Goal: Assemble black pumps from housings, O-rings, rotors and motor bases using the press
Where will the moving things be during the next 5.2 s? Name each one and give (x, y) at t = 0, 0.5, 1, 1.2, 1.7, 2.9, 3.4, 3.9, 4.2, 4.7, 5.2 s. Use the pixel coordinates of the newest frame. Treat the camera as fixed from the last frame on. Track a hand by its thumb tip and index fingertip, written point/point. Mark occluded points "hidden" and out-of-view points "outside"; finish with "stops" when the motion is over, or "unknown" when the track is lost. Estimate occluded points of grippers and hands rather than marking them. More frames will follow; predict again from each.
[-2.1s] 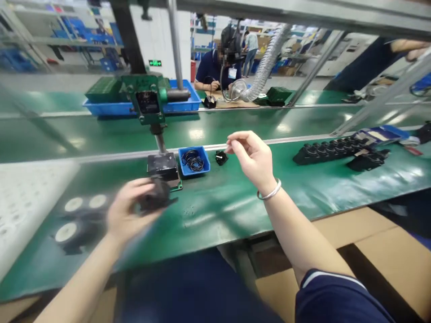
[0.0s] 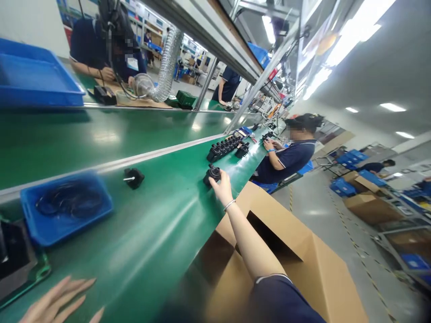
assembled black pump: (213, 176) (239, 153) (239, 153) (239, 153) hidden hidden hidden hidden hidden hidden hidden
black pump housing with shaft: (133, 179) (133, 179) (133, 179) (133, 179) (155, 179) (37, 300) (42, 306) (60, 299) (61, 300) (64, 299) (66, 297)
right hand: (211, 178)/(217, 170) (227, 166)/(232, 165) (172, 180)/(171, 169) (131, 188)/(133, 164) (159, 175)/(151, 170) outside outside outside/(22, 316) outside/(18, 322) outside/(26, 318) outside/(40, 309)

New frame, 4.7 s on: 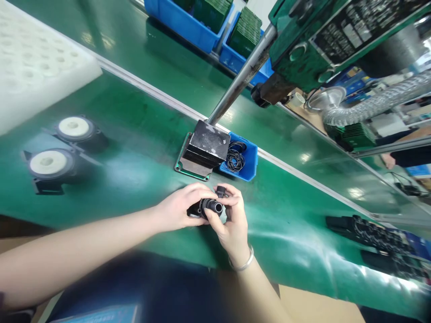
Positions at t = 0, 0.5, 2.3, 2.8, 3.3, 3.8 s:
black pump housing with shaft: (213, 206) (213, 206) (238, 118) (236, 117) (235, 118) (233, 116)
black motor base with white rotor: (196, 209) (196, 210) (232, 133) stops
left hand: (208, 220)/(218, 200) (207, 220)/(219, 200) (242, 145)/(236, 112) (244, 146)/(236, 112) (241, 146)/(234, 112) (239, 145)/(232, 111)

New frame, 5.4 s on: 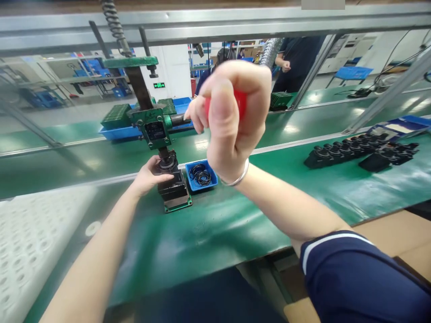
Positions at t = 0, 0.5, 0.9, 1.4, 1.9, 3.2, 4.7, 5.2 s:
black pump housing with shaft: (167, 163) (164, 172) (185, 195) (208, 221) (207, 221) (201, 217) (199, 218) (210, 229)
black motor base with white rotor: (169, 174) (168, 181) (184, 203) (204, 228) (203, 228) (195, 224) (195, 225) (198, 217)
press lever with red knob: (201, 112) (186, 99) (178, 91) stops
left hand: (173, 177)/(167, 160) (176, 189)/(166, 171) unknown

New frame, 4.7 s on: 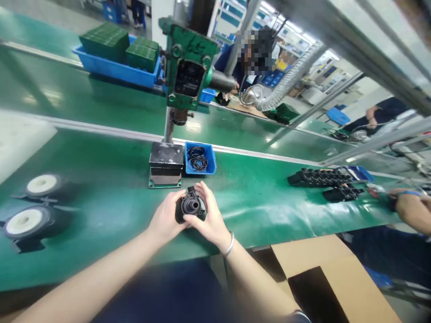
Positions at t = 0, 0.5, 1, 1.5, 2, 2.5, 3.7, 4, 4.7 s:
black pump housing with shaft: (192, 205) (206, 222) (211, 224) (218, 221) (229, 223) (229, 204) (224, 206) (225, 208) (225, 204)
black motor base with white rotor: (185, 211) (195, 206) (208, 210) (213, 207) (222, 212) (224, 207) (217, 206) (218, 209) (217, 204)
left hand: (191, 215)/(187, 192) (189, 235)/(203, 234) (220, 227)/(210, 190) (226, 222)/(216, 191) (229, 220)/(229, 195) (212, 207)/(217, 195) (217, 218)/(219, 201) (216, 216)/(219, 203) (211, 207)/(215, 195)
right hand: (185, 218)/(201, 184) (190, 232)/(210, 204) (207, 233)/(221, 209) (210, 229)/(228, 208) (213, 227)/(234, 203) (221, 209)/(229, 195) (217, 215)/(219, 196) (217, 216)/(223, 193) (218, 211)/(226, 194)

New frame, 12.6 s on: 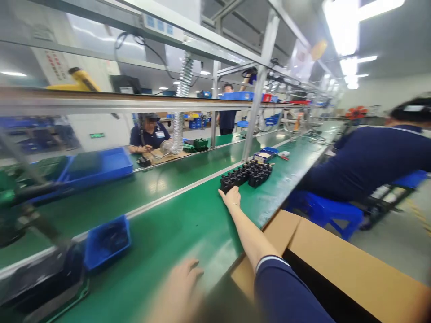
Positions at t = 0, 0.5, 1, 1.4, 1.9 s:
left hand: (197, 291)/(203, 273) outside outside unknown

